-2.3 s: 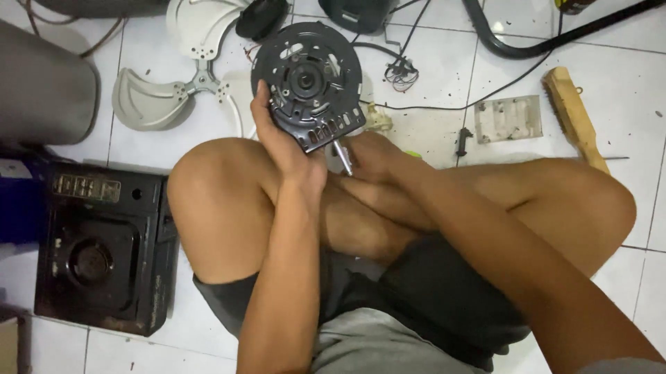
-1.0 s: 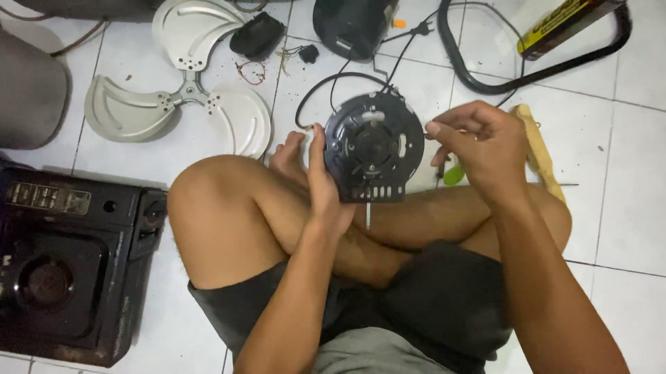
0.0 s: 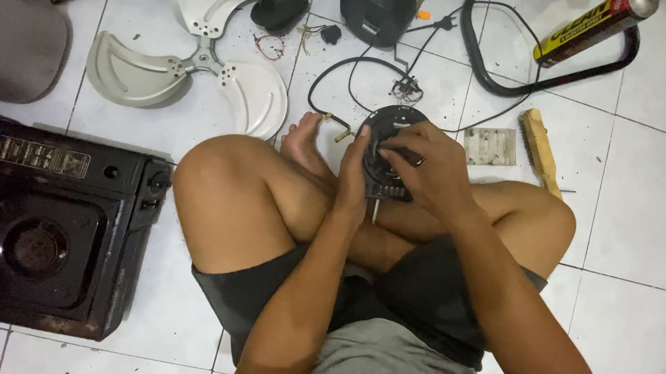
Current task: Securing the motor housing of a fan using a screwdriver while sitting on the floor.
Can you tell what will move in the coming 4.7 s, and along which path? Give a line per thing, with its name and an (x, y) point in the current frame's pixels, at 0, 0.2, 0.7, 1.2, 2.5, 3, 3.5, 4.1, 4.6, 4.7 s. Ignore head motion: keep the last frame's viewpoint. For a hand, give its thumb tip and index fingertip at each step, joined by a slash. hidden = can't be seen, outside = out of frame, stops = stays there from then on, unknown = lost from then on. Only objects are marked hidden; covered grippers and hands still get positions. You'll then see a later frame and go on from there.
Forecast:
left hand: (363, 118)/(376, 136) (366, 116)/(376, 136) (366, 117)/(376, 136) (367, 114)/(379, 131) (364, 120)/(376, 128) (362, 121)/(374, 124) (366, 119)/(374, 122) (366, 120)/(376, 126) (353, 126)/(361, 119) (351, 126)/(360, 119)
right hand: (387, 149)/(385, 145) (383, 150)/(382, 146) (385, 151)/(381, 147) (383, 149)/(382, 143) (381, 151)/(384, 146) (385, 152)/(384, 147) (384, 150)/(386, 145) (378, 150)/(390, 136) (462, 162)/(441, 172) (511, 150)/(476, 161)

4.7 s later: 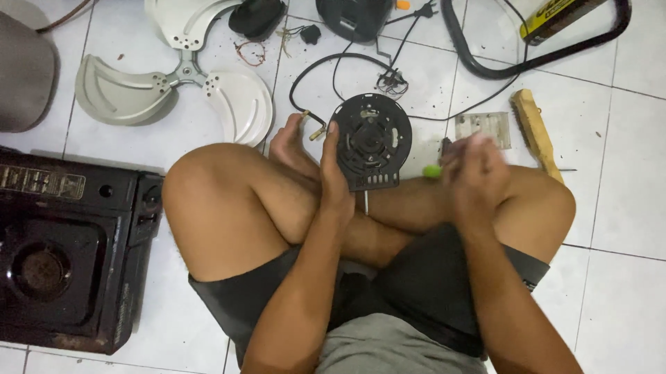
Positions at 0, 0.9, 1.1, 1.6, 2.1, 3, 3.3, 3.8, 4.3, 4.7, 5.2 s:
black round fan motor housing: (370, 138) (363, 138) (366, 139) (367, 138) (368, 140) (366, 143) (368, 141) (367, 142) (365, 143) (366, 143) (363, 151)
green-handled screwdriver: (433, 171) (426, 156) (412, 158) (400, 156) (395, 153) (384, 139) (383, 139) (379, 140) (373, 143) (381, 140) hidden
left hand: (329, 125)/(341, 116) (333, 119)/(342, 123) (337, 117)/(343, 125) (344, 121)/(345, 130) (349, 123)/(345, 129) (352, 123)/(349, 132) (353, 124)/(348, 133) (353, 124)/(345, 136) (359, 124)/(348, 134) (355, 123)/(348, 134) (345, 119)/(350, 133)
right hand: (490, 134)/(457, 148) (419, 171)/(424, 144) (417, 169)/(409, 146) (405, 165)/(393, 145) (406, 159)/(397, 148) (388, 144)/(405, 131) (397, 143)/(406, 128) (393, 145)/(406, 131) (394, 137)/(390, 131) (385, 146)/(400, 120) (382, 142)/(384, 134)

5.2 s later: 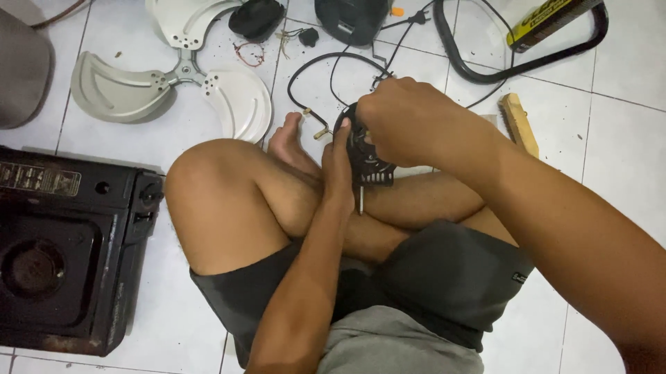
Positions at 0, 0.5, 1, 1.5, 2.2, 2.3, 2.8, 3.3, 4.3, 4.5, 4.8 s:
green-handled screwdriver: hidden hidden hidden hidden (391, 144) (390, 141) (397, 134) (388, 143) (394, 169) (389, 172) (396, 176)
left hand: (345, 113)/(348, 130) (331, 125)/(351, 122) (329, 118)/(339, 116) (332, 104)/(345, 119) (349, 118)/(339, 124) (351, 119)/(339, 125) (347, 118)/(338, 127) (337, 112)/(338, 119) (333, 125)/(335, 103) (331, 126)/(338, 106) (339, 99)/(336, 124)
right hand: (381, 133)/(383, 126) (383, 129)/(388, 118) (381, 127)/(386, 132) (380, 141)/(382, 135) (400, 132)/(414, 151) (402, 130)/(415, 141) (410, 140)/(400, 137) (399, 144)/(406, 137) (398, 187)/(389, 166) (384, 178)/(397, 175) (393, 193)/(406, 170)

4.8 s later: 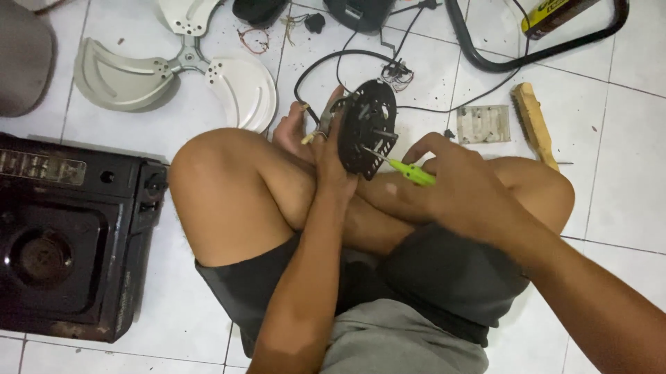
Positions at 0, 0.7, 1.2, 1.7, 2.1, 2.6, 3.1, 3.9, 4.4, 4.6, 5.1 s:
black round fan motor housing: (364, 127) (367, 129) (369, 131) (371, 134) (372, 135) (368, 132) (370, 134) stops
green-handled screwdriver: (404, 168) (407, 183) (402, 192) (389, 178) (381, 168) (403, 191) (382, 176) (407, 199) (402, 184) (399, 184) (406, 186)
left hand: (344, 86)/(341, 113) (349, 113)/(350, 121) (356, 94)/(359, 111) (360, 98)/(363, 103) (362, 111)/(358, 113) (351, 102)/(354, 116) (362, 98)/(366, 109) (359, 96)/(363, 107) (360, 100)/(361, 104) (353, 108)/(355, 112) (354, 112)/(355, 125)
right hand: (400, 186)/(414, 162) (407, 198)/(396, 165) (398, 174)/(385, 164) (396, 182)/(384, 170) (406, 214)/(410, 198) (400, 175)/(387, 168) (390, 184)/(377, 172) (396, 183)/(383, 172) (405, 193)/(402, 180) (387, 196)/(404, 183) (395, 195)/(414, 189)

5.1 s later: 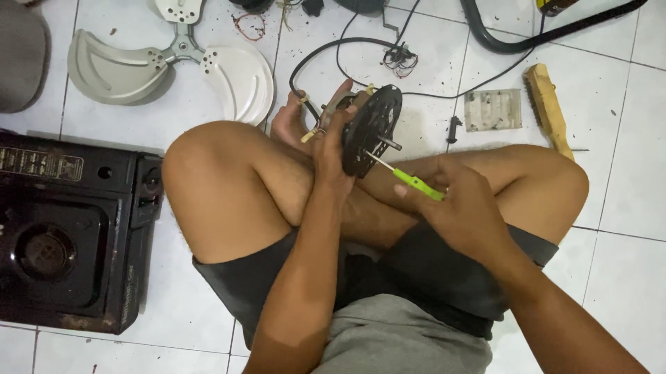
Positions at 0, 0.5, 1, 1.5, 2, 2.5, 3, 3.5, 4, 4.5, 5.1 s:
green-handled screwdriver: (408, 179) (402, 179) (408, 181) (401, 178) (401, 182) (396, 174) (399, 177) (408, 182) (386, 170) (405, 187) (421, 166)
left hand: (351, 102)/(353, 115) (356, 97)/(357, 114) (356, 100)/(356, 113) (358, 98)/(356, 109) (353, 100)/(356, 113) (360, 94)/(360, 105) (357, 96)/(357, 108) (357, 98)/(357, 116) (360, 96)/(356, 112) (361, 103)/(359, 109) (360, 110)/(352, 84)
right hand: (396, 189)/(416, 182) (412, 170)/(417, 205) (400, 191)/(415, 173) (402, 192)/(425, 192) (395, 192)/(403, 186) (410, 194)/(406, 178) (412, 182)/(412, 182) (397, 193)/(416, 177) (403, 195)/(410, 184) (391, 191)/(390, 177) (410, 170)/(402, 148)

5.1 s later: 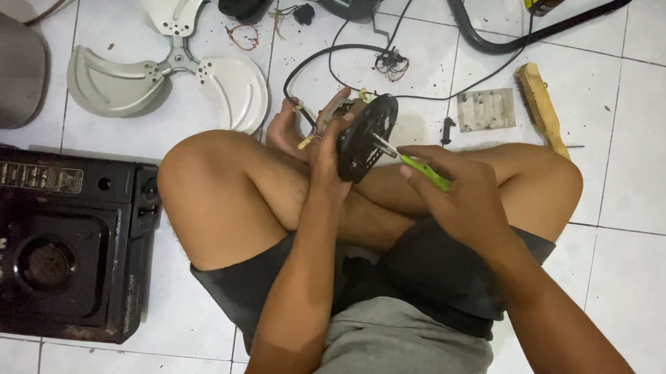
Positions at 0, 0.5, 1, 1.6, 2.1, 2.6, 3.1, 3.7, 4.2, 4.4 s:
black round fan motor housing: (365, 135) (367, 135) (369, 137) (370, 137) (371, 137) (367, 134) (354, 126) (283, 77) (235, 62) (227, 76)
left hand: (354, 112)/(346, 86) (358, 112)/(350, 84) (360, 115)/(354, 88) (356, 123)/(356, 91) (362, 117)/(353, 94) (357, 113)/(349, 88) (332, 93)/(333, 90) (266, 72)/(261, 56) (238, 71)/(238, 58) (235, 75)/(236, 63)
right hand: (405, 170)/(397, 148) (411, 166)/(419, 152) (416, 163)/(436, 153) (405, 173)/(442, 148) (386, 141)/(395, 133) (396, 137)/(391, 126) (435, 150)/(427, 161) (359, 149)/(351, 139) (324, 123)/(324, 110) (313, 103)/(317, 91)

